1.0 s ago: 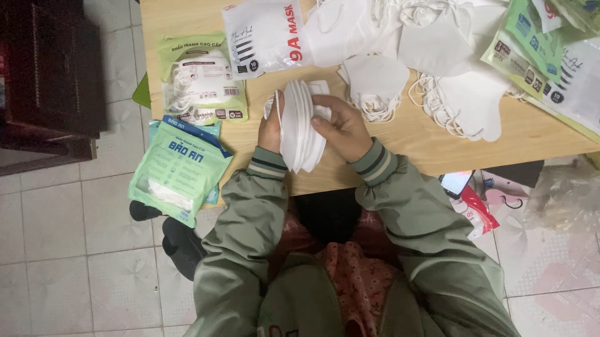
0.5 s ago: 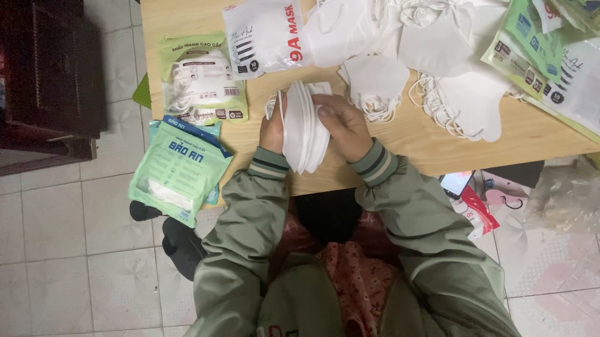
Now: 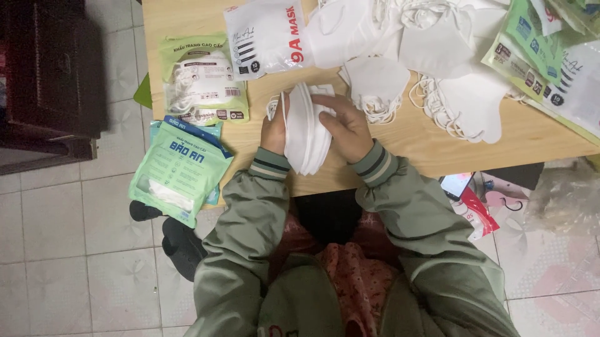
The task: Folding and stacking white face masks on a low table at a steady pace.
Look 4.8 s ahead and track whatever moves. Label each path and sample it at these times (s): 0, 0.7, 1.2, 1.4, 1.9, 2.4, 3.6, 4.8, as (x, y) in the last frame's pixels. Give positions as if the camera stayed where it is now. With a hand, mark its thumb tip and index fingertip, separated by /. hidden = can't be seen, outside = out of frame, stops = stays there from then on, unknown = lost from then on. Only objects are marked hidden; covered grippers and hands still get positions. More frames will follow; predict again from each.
stack of folded white face masks: (304, 128) (305, 129) (305, 128) (305, 128) (305, 128) (310, 127) (325, 97) (288, 90)
yellow-green mask pouch with clear window: (517, 66) (517, 66) (517, 66) (517, 66) (517, 66) (517, 66) (517, 66) (470, 63)
left hand: (279, 82)/(291, 88) (283, 81)/(294, 86) (282, 90)/(291, 94) (279, 75)/(289, 81) (282, 88)/(288, 93) (304, 81)/(299, 96) (319, 107)/(317, 86) (285, 104)/(281, 90)
right hand: (325, 109)/(319, 94) (322, 111)/(315, 95) (316, 117)/(316, 91) (317, 117)/(319, 92) (319, 114)/(316, 89) (307, 126)/(331, 77) (342, 94)/(348, 71) (426, 71)/(422, 59)

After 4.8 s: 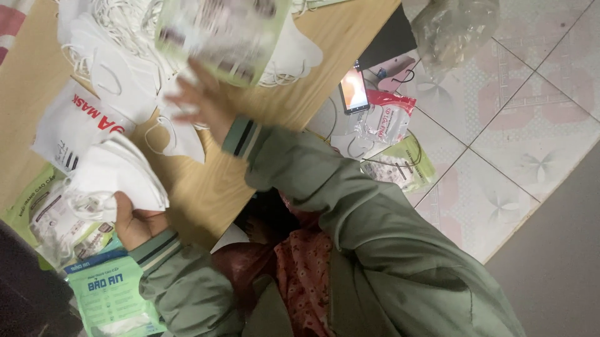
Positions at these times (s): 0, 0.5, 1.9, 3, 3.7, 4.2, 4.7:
stack of folded white face masks: (118, 178) (98, 187) (189, 96) (157, 147) (169, 159) (178, 160) (174, 166)
yellow-green mask pouch with clear window: (220, 33) (210, 127) (140, 167) (138, 199) (124, 166) (128, 182) (185, 161)
left hand: (120, 195)/(117, 179) (98, 202)/(104, 183) (149, 225)/(160, 220) (171, 148)/(158, 146) (147, 177)/(145, 169) (163, 179)/(153, 171) (210, 174)/(205, 165)
right hand: (176, 84)/(190, 58) (153, 210)/(140, 169) (199, 96)/(198, 93) (170, 143)/(163, 132) (172, 145)/(172, 128) (171, 151)/(182, 153) (186, 167)/(194, 167)

